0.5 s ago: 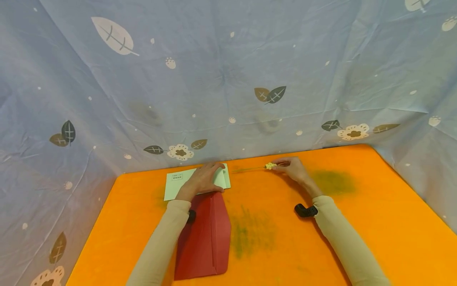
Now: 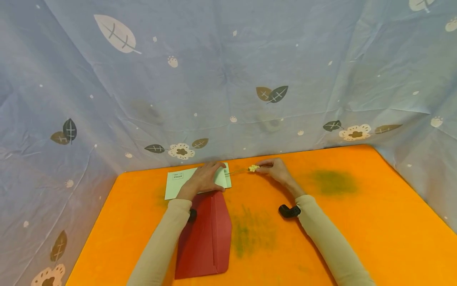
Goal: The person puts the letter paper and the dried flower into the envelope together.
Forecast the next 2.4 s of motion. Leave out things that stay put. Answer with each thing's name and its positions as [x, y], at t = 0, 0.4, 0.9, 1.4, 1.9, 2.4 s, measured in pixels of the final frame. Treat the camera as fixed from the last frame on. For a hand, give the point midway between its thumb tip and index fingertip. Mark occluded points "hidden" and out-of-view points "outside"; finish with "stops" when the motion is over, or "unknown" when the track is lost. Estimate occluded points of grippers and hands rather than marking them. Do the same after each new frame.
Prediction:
yellow dried flower with thin stem: [253, 168] [246, 169] [237, 170] [227, 172] hidden hidden
right hand: [258, 168] [253, 167] [242, 168] [231, 171] [229, 168] [231, 166]

